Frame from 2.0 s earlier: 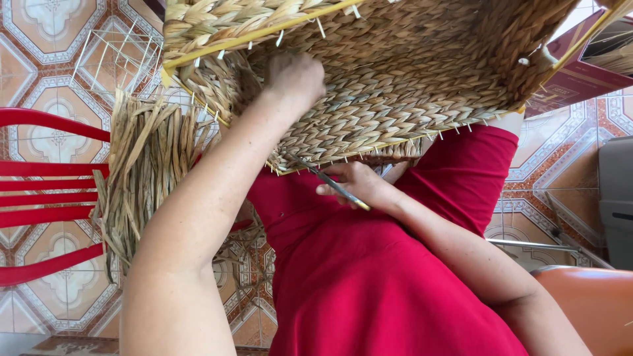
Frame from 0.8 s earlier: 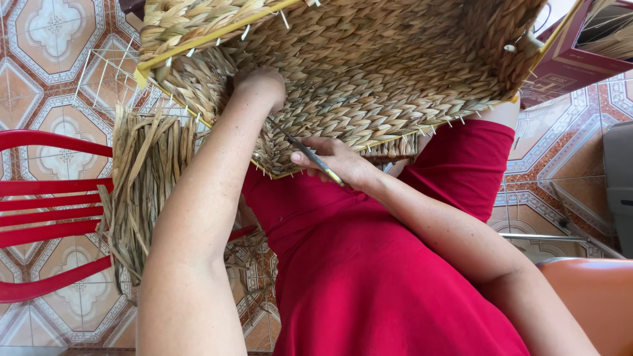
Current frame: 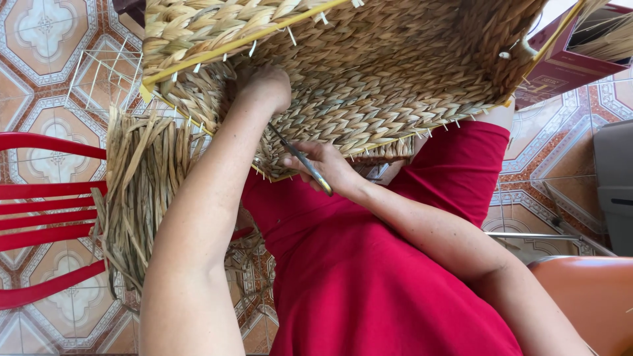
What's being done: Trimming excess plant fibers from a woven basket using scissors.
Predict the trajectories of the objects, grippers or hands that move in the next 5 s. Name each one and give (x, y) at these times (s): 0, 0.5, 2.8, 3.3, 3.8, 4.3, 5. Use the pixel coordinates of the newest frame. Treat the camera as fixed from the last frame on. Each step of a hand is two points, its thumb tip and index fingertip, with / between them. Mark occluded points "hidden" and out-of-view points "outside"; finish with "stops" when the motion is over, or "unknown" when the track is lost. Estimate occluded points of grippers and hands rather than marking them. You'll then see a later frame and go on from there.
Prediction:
woven basket with yellow rim: (351, 71) (340, 67) (426, 60) (275, 60) (267, 64) (266, 71) (261, 74)
large metal scissors: (301, 158) (471, 171) (482, 147) (484, 141) (489, 127) (470, 117) (461, 121)
left hand: (272, 105)/(274, 93) (248, 183)/(237, 161) outside (438, 89)/(431, 66) (431, 82)/(423, 80) (431, 84)/(425, 82) (397, 56)/(390, 56)
right hand: (289, 160)/(289, 147) (454, 155)/(470, 129) (486, 173)/(489, 136) (480, 161)/(483, 133) (511, 129)/(490, 140) (488, 108)/(470, 124) (466, 133)/(454, 120)

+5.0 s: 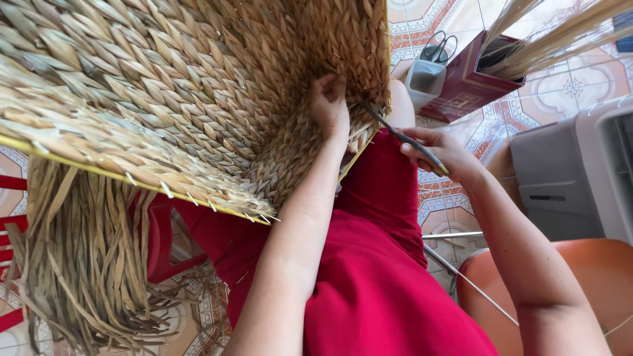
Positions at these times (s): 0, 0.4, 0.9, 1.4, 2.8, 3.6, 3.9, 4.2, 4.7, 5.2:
woven basket with yellow rim: (213, 99) (215, 95) (216, 95) (222, 98) stops
large metal scissors: (402, 136) (388, 118) (377, 106) (427, 127) (432, 135) (428, 141) (424, 115) (417, 105) (431, 127) (415, 130)
short tan fiber strip: hidden hidden hidden hidden hidden (365, 95) (361, 93) (362, 93) (347, 83) (354, 86)
left hand: (341, 79)/(335, 79) (331, 78)/(331, 77) (330, 82)/(331, 80) (354, 102)/(351, 101) (341, 92)/(337, 88) (373, 96)/(364, 99) (373, 93)/(365, 100) (374, 94)/(367, 100) (351, 94)/(352, 91) (365, 99)/(361, 100)
right hand: (406, 147)/(397, 136) (383, 126)/(378, 114) (366, 111)/(367, 99) (425, 153)/(425, 117) (437, 158)/(434, 123) (435, 164)/(429, 130) (434, 141)/(425, 104) (438, 118)/(416, 93) (436, 152)/(433, 117) (425, 154)/(417, 120)

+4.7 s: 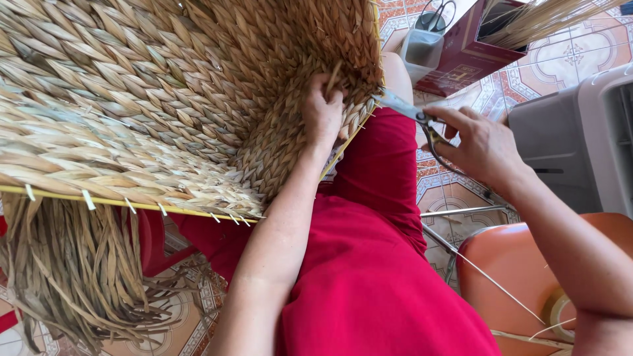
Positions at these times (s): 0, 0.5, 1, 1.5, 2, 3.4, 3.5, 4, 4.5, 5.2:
large metal scissors: (423, 120) (407, 124) (399, 120) (392, 113) (388, 112) (370, 95) (369, 99) (391, 125) (388, 130) (382, 143)
short tan fiber strip: (333, 77) (341, 79) (324, 77) (334, 79) (335, 79) (313, 70) (295, 79) (323, 86) (334, 93) (254, 73)
left hand: (338, 88)/(339, 85) (354, 93)/(349, 94) (334, 91)/(332, 92) (347, 91)/(339, 93) (346, 93)/(340, 93) (325, 78)/(325, 89) (312, 78)/(315, 88) (329, 100)/(324, 103) (326, 96)/(323, 92) (263, 79)/(268, 80)
right hand: (430, 146)/(425, 109) (418, 149)/(409, 113) (408, 145)/(401, 112) (401, 142)/(394, 105) (394, 140)/(389, 102) (395, 112)/(378, 81) (394, 120)/(379, 88) (391, 152)/(394, 116) (389, 158)/(391, 122) (390, 168)/(385, 131)

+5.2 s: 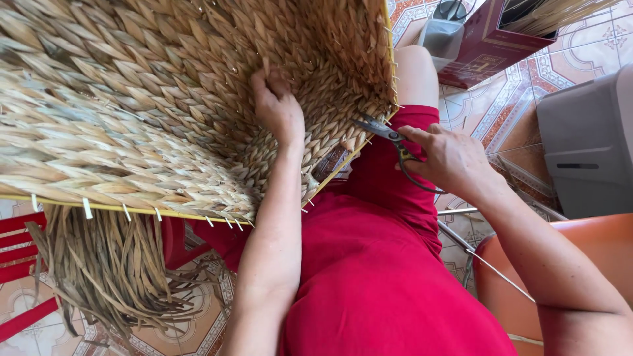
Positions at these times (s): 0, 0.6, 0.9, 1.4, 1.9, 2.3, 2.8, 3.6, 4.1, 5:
large metal scissors: (398, 139) (395, 138) (399, 136) (362, 118) (352, 118) (344, 129) (327, 137) (341, 110) (325, 111) (349, 122)
left hand: (275, 74)/(281, 74) (301, 14)/(287, 2) (308, 70)/(302, 56) (305, 103)/(304, 94) (298, 97)/(293, 89) (291, 112)/(285, 101) (284, 96)/(282, 92) (281, 91)/(283, 90) (282, 86)/(281, 85) (288, 152)/(287, 148)
right hand: (406, 166)/(402, 127) (402, 168)/(401, 128) (405, 166)/(404, 125) (371, 146)/(366, 107) (363, 139)/(352, 106) (350, 156)/(346, 118) (333, 156)/(324, 129) (345, 136)/(340, 106) (332, 135)/(338, 116) (361, 148)/(356, 114)

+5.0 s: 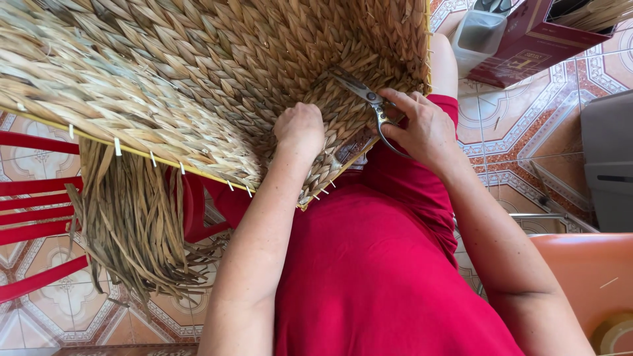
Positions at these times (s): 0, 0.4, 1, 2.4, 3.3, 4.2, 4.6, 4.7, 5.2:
woven basket with yellow rim: (242, 83) (241, 75) (249, 79) (261, 81) (262, 83) (250, 85) (255, 86) (260, 88) (276, 86)
large metal scissors: (374, 100) (375, 101) (358, 134) (367, 159) (341, 174) (365, 148) (345, 160) (334, 153) (322, 146)
left hand: (308, 129)/(308, 125) (310, 131)/(306, 131) (315, 111)/(312, 119) (302, 130)/(302, 127) (298, 162)/(296, 160) (46, 137)/(29, 123) (55, 120)/(32, 109) (69, 120)/(43, 109) (161, 170)/(144, 166)
right hand: (384, 128)/(382, 92) (386, 130)/(382, 93) (374, 154)/(357, 123) (393, 182)/(367, 148) (358, 194)/(335, 162) (375, 177)/(366, 139) (363, 180)/(344, 143) (354, 179)/(333, 143) (334, 167)/(322, 134)

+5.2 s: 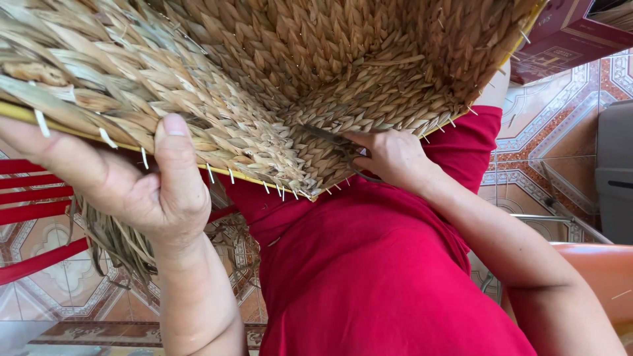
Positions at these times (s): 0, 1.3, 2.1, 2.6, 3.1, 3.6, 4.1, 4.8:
woven basket with yellow rim: (302, 77) (299, 60) (297, 57) (296, 59) (298, 54) (298, 55) (291, 54) (279, 48)
large metal scissors: (344, 143) (331, 132) (324, 112) (323, 115) (325, 114) (324, 116) (329, 118) (342, 141)
left hand: (176, 162)/(159, 157) (169, 176)/(140, 173) (170, 178)/(135, 177) (175, 178)/(137, 178) (177, 180)/(137, 182) (186, 179)/(144, 180) (200, 138)/(108, 125) (343, 87)/(340, 75)
right hand: (355, 166)/(344, 131) (345, 158)/(334, 119) (337, 138)/(333, 105) (336, 140)/(328, 103) (335, 137)/(330, 104) (334, 143)/(327, 106) (337, 140)/(333, 108) (335, 136)/(345, 126)

